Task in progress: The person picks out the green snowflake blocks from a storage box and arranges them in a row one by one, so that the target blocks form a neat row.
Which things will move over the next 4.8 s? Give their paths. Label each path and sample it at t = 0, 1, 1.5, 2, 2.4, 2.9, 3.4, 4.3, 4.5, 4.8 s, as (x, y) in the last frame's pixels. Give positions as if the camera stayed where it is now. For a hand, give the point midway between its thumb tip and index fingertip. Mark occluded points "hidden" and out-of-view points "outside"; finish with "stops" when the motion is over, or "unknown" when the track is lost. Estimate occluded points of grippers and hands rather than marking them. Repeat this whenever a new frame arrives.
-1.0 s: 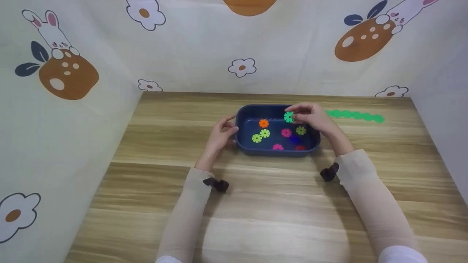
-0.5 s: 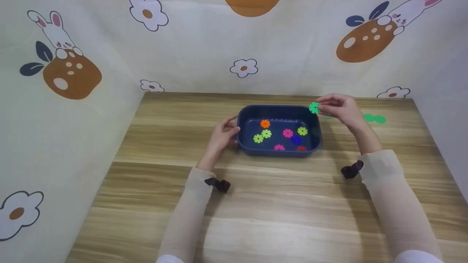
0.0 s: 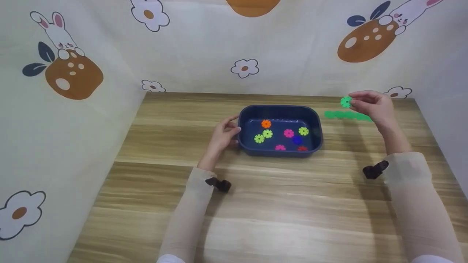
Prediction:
green snowflake block: (346, 102) (394, 117) (393, 120) stops
right hand: (347, 101) (393, 117) unknown

